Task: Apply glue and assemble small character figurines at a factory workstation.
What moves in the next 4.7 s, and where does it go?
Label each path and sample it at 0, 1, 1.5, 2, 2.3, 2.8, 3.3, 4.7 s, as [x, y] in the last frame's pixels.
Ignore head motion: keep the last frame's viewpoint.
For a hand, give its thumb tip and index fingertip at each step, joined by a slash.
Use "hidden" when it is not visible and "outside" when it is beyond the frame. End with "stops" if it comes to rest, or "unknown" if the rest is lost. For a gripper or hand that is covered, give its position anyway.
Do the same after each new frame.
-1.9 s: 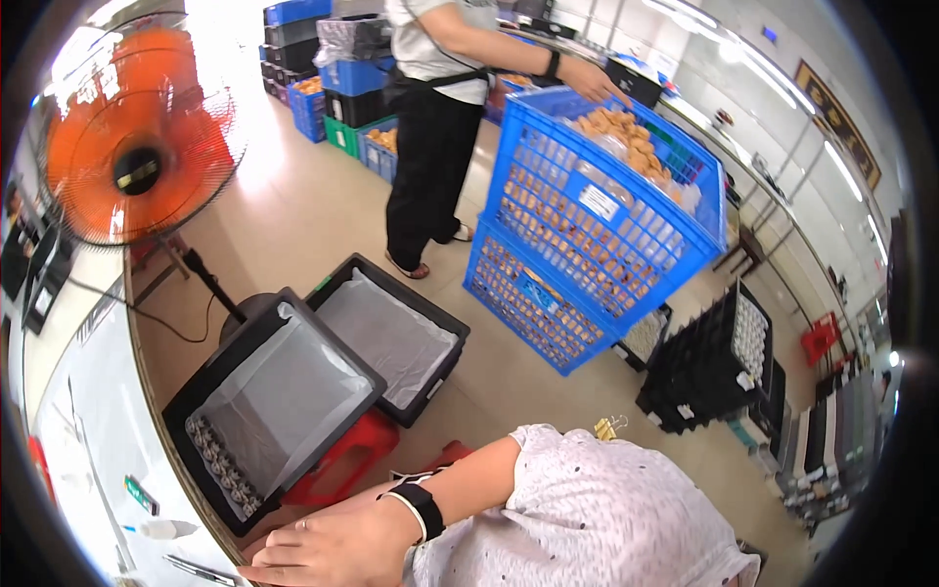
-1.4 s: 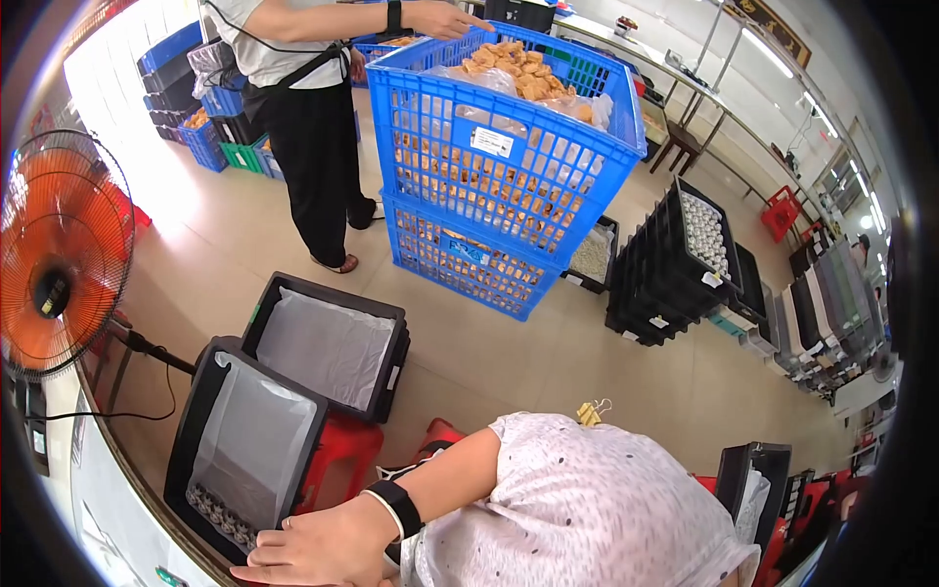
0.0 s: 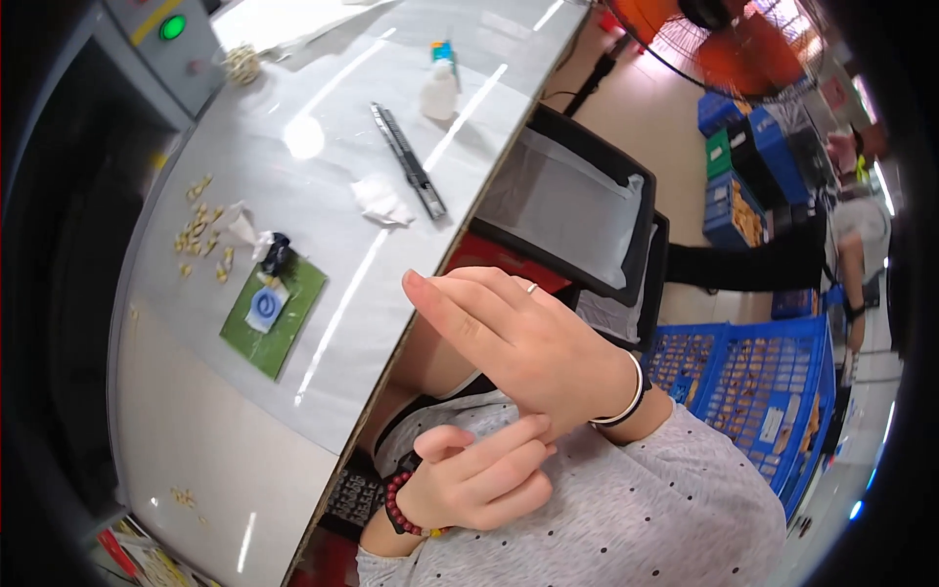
green lighter with orange top: [446, 62] [446, 62] [446, 62] [446, 62] [446, 62] [446, 62] [446, 62] [473, 67]
left hand: [538, 454]/[519, 484] [491, 443]/[472, 480] [494, 430]/[499, 427] [487, 424]/[491, 396] [478, 421]/[479, 424] [466, 516]/[436, 501] [128, 509]/[107, 485] [75, 393]/[68, 369]
right hand: [467, 407]/[420, 277] [413, 429]/[314, 324] [428, 397]/[360, 292] [425, 359]/[345, 265] [406, 416]/[319, 337] [519, 356]/[446, 357] unknown

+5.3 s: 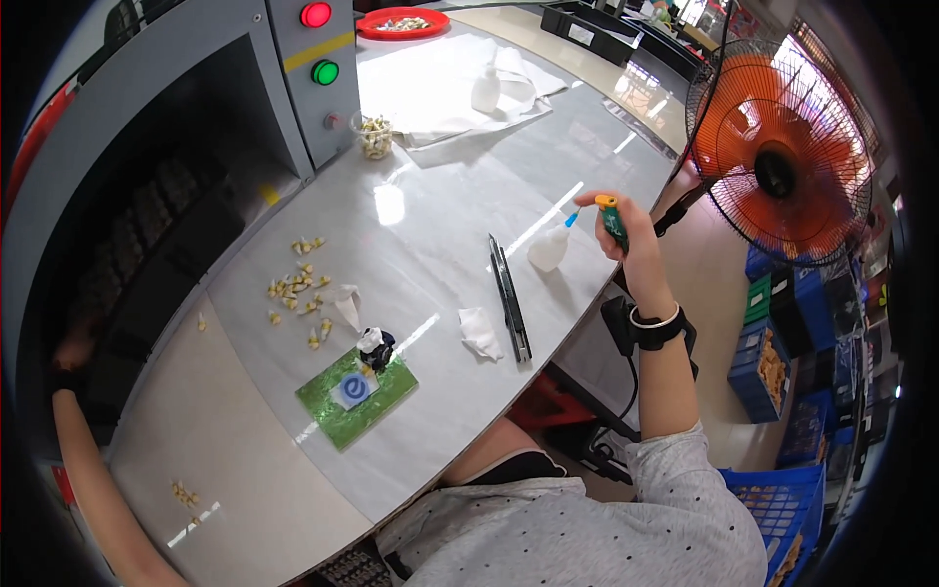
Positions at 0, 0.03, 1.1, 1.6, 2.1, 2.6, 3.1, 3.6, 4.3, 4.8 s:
green lighter with orange top: [612, 222] [614, 220] [592, 218] [594, 221] [594, 222] [594, 222] [594, 221] [596, 220] [599, 215] [538, 225]
glue bottle with blue needle tip: [549, 248] [549, 248] [549, 248] [549, 248] [549, 248] [549, 248] [549, 248] [549, 248] [549, 248] [575, 225]
right hand: [603, 211]/[596, 196] [606, 210]/[594, 198] [604, 199]/[600, 236] [604, 200]/[599, 237] unknown

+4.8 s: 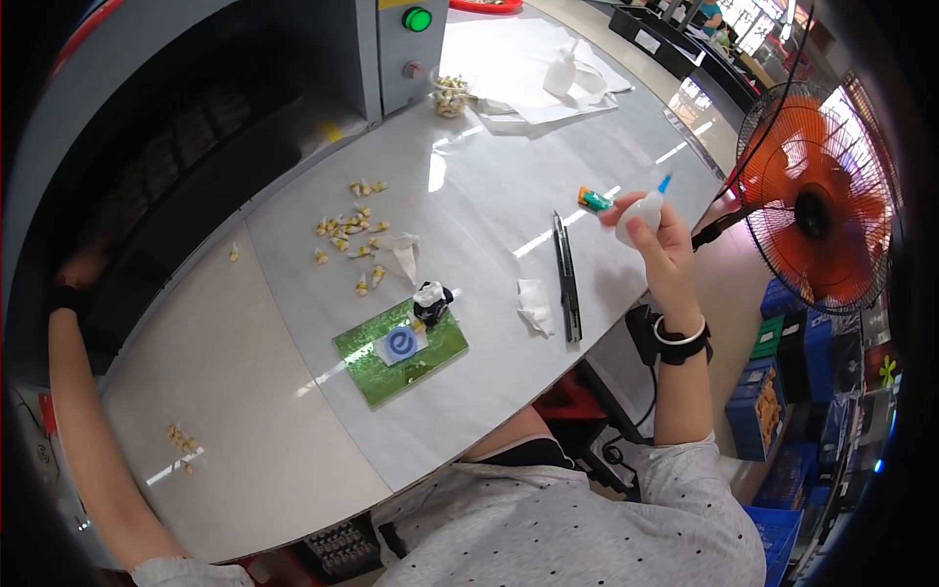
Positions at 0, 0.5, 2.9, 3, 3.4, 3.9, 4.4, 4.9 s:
glue bottle with blue needle tip: [641, 217] [494, 254] hidden hidden hidden [590, 357] [581, 395] [578, 381]
blue-haired figurine: hidden hidden hidden [382, 569] [468, 492] [411, 460] [475, 449] [455, 457]
left hand: [105, 255]/[109, 238] [110, 250]/[114, 232] [232, 423]/[226, 391] outside/[393, 549] [547, 509]/[451, 435] [401, 475]/[420, 429] [462, 492]/[453, 411] [457, 484]/[457, 395]
right hand: [619, 231]/[616, 197] [482, 276]/[490, 251] unknown

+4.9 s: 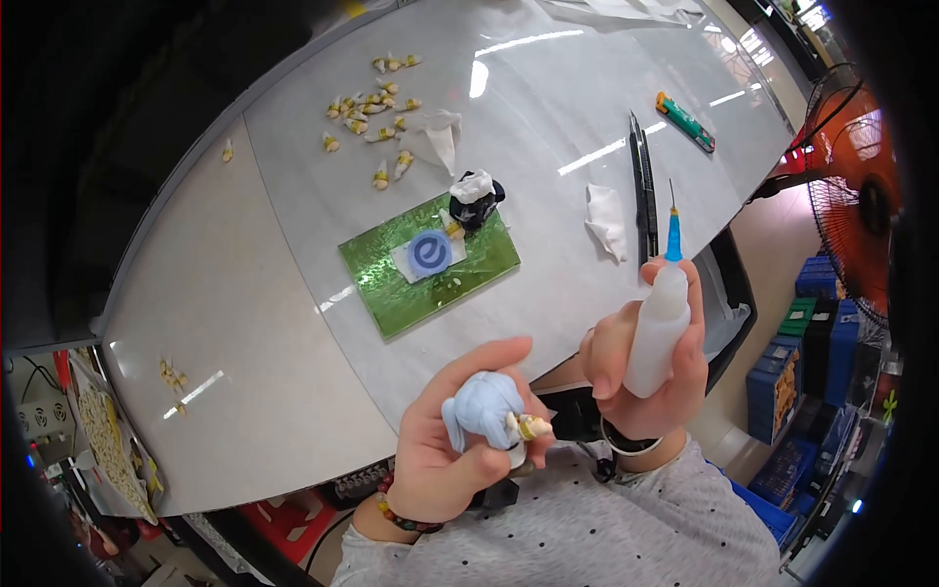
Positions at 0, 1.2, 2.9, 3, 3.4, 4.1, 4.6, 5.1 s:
glue bottle with blue needle tip: [659, 329] [693, 365] [752, 320] [753, 295] [720, 160] [704, 160] stops
black and silver utility knife: [644, 188] [644, 188] [644, 188] [644, 188] [644, 188] [772, 211] [696, 409] [675, 415]
blue-haired figurine: [493, 417] [457, 433] [467, 419] [464, 419] [458, 424] [484, 454] [504, 460] [522, 457]
left hand: [493, 459]/[502, 328] [520, 502]/[448, 408] [465, 484]/[472, 368] [460, 484]/[472, 367] [433, 492]/[467, 371] [512, 520]/[497, 410] [559, 515]/[503, 427] [572, 519]/[532, 415]
right hand: [700, 336]/[636, 260] [723, 403]/[694, 324] [776, 369]/[766, 266] [780, 335]/[766, 242] [713, 162]/[728, 136] [821, 267]/[791, 203] [703, 444]/[668, 418] [589, 448]/[612, 439]

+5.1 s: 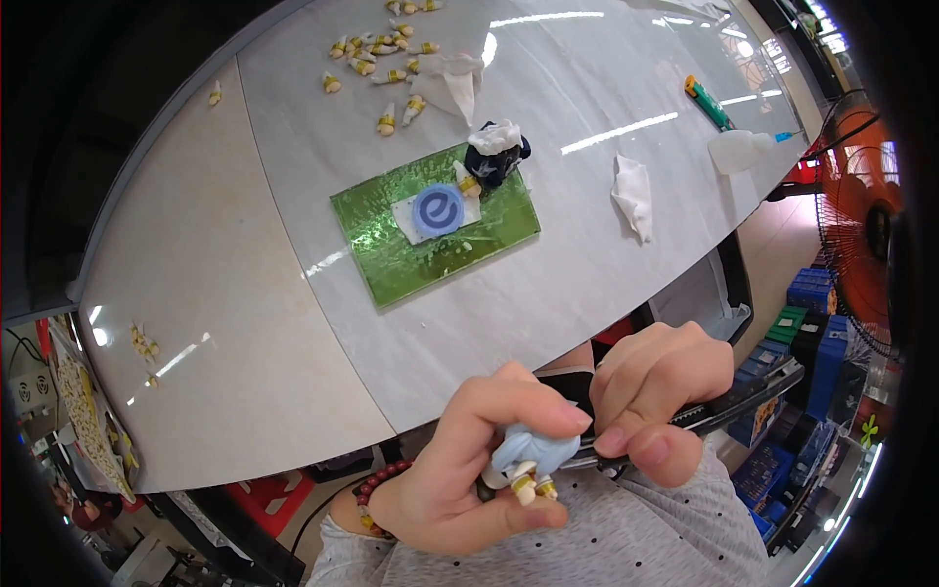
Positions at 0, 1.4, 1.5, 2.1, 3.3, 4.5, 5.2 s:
black and silver utility knife: [694, 420] [703, 406] [702, 407] [656, 415] [617, 415] [642, 470] [683, 448]
blue-haired figurine: [530, 459] [546, 457] [545, 458] [551, 434] [562, 425] [510, 454] [519, 443]
left hand: [580, 529]/[544, 413] [555, 526]/[575, 423] [556, 528]/[573, 425] [568, 499]/[583, 393] [587, 487]/[594, 385] [528, 541]/[482, 407] [527, 535]/[492, 401]
right hand: [604, 452]/[628, 442] [614, 467]/[617, 451] [613, 467]/[617, 450] [622, 443]/[642, 431] [613, 435]/[646, 434] [652, 495]/[611, 470] [667, 473]/[627, 463]

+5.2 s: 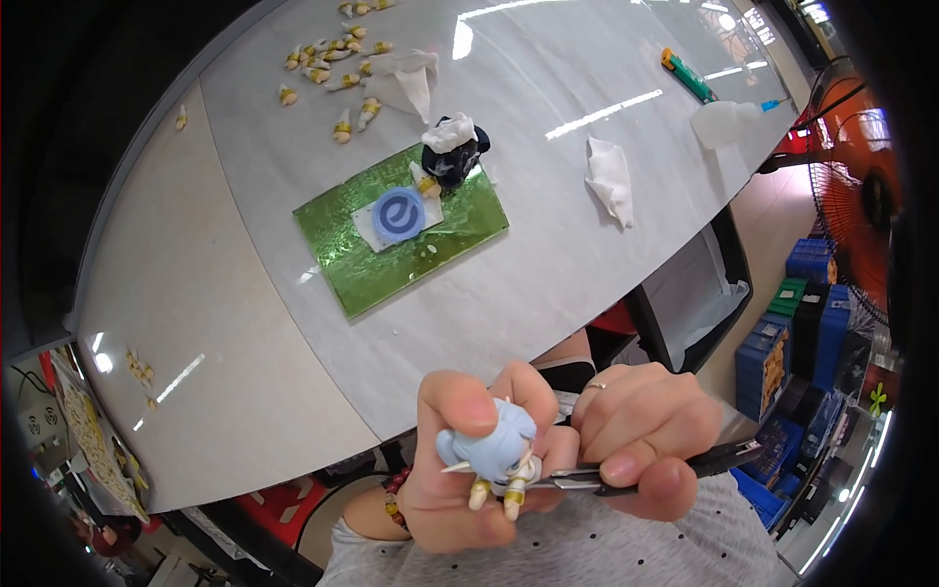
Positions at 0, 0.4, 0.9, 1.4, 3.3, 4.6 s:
glue bottle with blue needle tip: [726, 122] [726, 122] [726, 122] [726, 122] [726, 122] [727, 412]
black and silver utility knife: [660, 470] [650, 481] [674, 471] [673, 464] [656, 135] [656, 135]
left hand: [508, 546]/[462, 411] [494, 547]/[443, 418] [517, 547]/[474, 424] [505, 546]/[482, 404] unknown
right hand: [657, 480]/[615, 467] [614, 494]/[594, 482] [610, 480]/[611, 480] [692, 487]/[660, 468] [596, 230]/[593, 225] [744, 427]/[670, 401]

